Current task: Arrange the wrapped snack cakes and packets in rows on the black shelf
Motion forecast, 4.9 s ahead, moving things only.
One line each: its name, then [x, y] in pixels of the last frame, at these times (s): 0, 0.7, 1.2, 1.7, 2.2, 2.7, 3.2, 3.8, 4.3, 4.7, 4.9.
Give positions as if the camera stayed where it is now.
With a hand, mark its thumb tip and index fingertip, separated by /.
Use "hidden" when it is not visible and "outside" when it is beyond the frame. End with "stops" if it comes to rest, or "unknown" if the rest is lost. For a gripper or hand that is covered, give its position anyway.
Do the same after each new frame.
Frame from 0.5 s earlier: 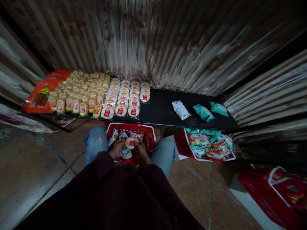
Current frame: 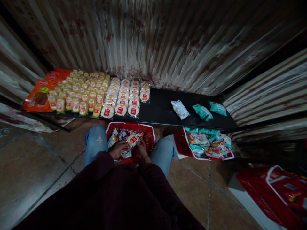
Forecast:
round white wrapped cake with red label: [132, 140] [132, 140] [136, 137] [128, 141] [128, 142] [134, 138] [136, 139] [144, 133] [149, 114] [150, 107] [150, 104]
left hand: [129, 144]/[127, 144] [127, 140]/[126, 138] [126, 139]/[127, 140] [127, 140]/[127, 139] [125, 141]/[126, 139] [128, 141]/[130, 139] [132, 142]/[131, 138] [139, 135]/[139, 131] [144, 120]/[145, 114] [148, 113]/[150, 108] [150, 111]/[151, 105]
right hand: [137, 142]/[139, 138] [135, 144]/[137, 138] [137, 143]/[139, 139] [133, 147]/[130, 143] [132, 145]/[131, 142] [135, 141]/[134, 138] [139, 140]/[139, 137] [149, 135]/[149, 131] [154, 115]/[154, 113] [155, 107]/[154, 105] [154, 105]/[153, 103]

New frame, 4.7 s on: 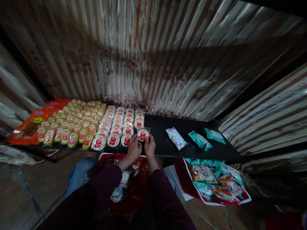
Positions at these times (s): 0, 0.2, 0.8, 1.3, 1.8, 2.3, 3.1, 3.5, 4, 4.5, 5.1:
round white wrapped cake with red label: [143, 135] [143, 132] [140, 130] stops
white snack packet with striped ends: [118, 194] [118, 194] [118, 194] [118, 194] [118, 194] [118, 194] [125, 191] [122, 188] [118, 185] [119, 186] [109, 189]
left hand: [140, 145]/[142, 138] [142, 141]/[144, 135] [143, 137]/[144, 133] [143, 137]/[143, 132] [137, 156]/[143, 148] [110, 173]/[109, 168] [121, 173]/[124, 169] [131, 174]/[132, 168] [113, 174]/[114, 170] unknown
right hand: [148, 137]/[147, 134] [147, 134]/[147, 131] [144, 131]/[143, 128] [143, 132]/[144, 129] [144, 143]/[144, 139] [127, 175]/[130, 171] [141, 173]/[142, 169] [139, 173]/[139, 168] [130, 178]/[129, 173] [127, 176]/[125, 173] [127, 161]/[124, 159]

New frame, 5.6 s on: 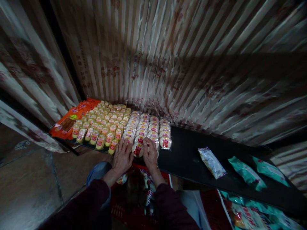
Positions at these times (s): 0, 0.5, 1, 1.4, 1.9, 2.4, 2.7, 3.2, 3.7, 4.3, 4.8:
left hand: [132, 153]/[132, 143] [136, 149]/[135, 141] [137, 149]/[136, 140] [139, 148]/[136, 140] [138, 148]/[137, 140] [136, 147]/[135, 138] [135, 145]/[134, 136] [135, 145]/[134, 137] [134, 144]/[134, 135] [135, 144]/[133, 135] [118, 152]/[118, 141]
right hand: [147, 144]/[144, 139] [141, 132]/[140, 126] [130, 121]/[133, 115] [129, 119]/[133, 114] [129, 121]/[132, 116] [130, 121]/[132, 117] [130, 121]/[132, 117] [129, 120]/[132, 116] [134, 115]/[134, 113] [133, 115]/[134, 114] [128, 126]/[129, 121]

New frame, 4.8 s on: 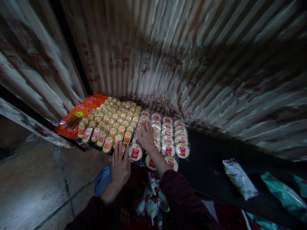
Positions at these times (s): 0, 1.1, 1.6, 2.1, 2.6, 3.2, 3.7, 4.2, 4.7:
left hand: [127, 158]/[128, 146] [130, 146]/[127, 135] [132, 153]/[128, 141] [146, 165]/[149, 153] [146, 165]/[149, 153] [149, 166]/[150, 153] [152, 163]/[153, 150] stops
right hand: [140, 129]/[140, 122] [141, 136]/[141, 130] [156, 156]/[160, 144] [151, 166]/[152, 153] [151, 162]/[152, 151] [158, 167]/[157, 155] [152, 134]/[153, 127] [149, 131]/[150, 126] [150, 131]/[150, 125]

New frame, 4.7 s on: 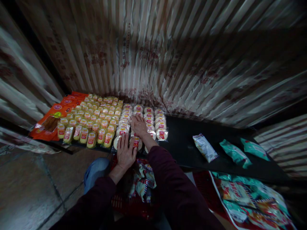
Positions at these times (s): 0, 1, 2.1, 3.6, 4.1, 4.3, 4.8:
round white wrapped cake with red label: hidden hidden hidden hidden hidden [118, 168] [128, 164]
left hand: [134, 148]/[135, 137] [129, 144]/[127, 133] [148, 162]/[151, 151] [140, 180]/[144, 171] unknown
right hand: [132, 121]/[132, 117] [133, 137]/[134, 129] [153, 153]/[157, 145] [143, 178]/[140, 166] [126, 182]/[125, 169] [123, 182]/[121, 170] [134, 173]/[131, 166]

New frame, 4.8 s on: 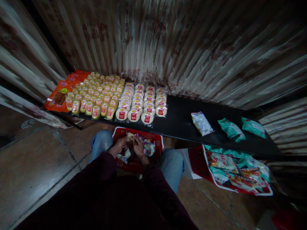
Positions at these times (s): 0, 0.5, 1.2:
round white wrapped cake with red label: [130, 138] [129, 142] [136, 145]
left hand: [127, 138]/[127, 138] [129, 140]/[129, 143] [133, 145]/[135, 144]
right hand: [134, 142]/[132, 137] [129, 158]/[123, 152] [143, 147]/[142, 145]

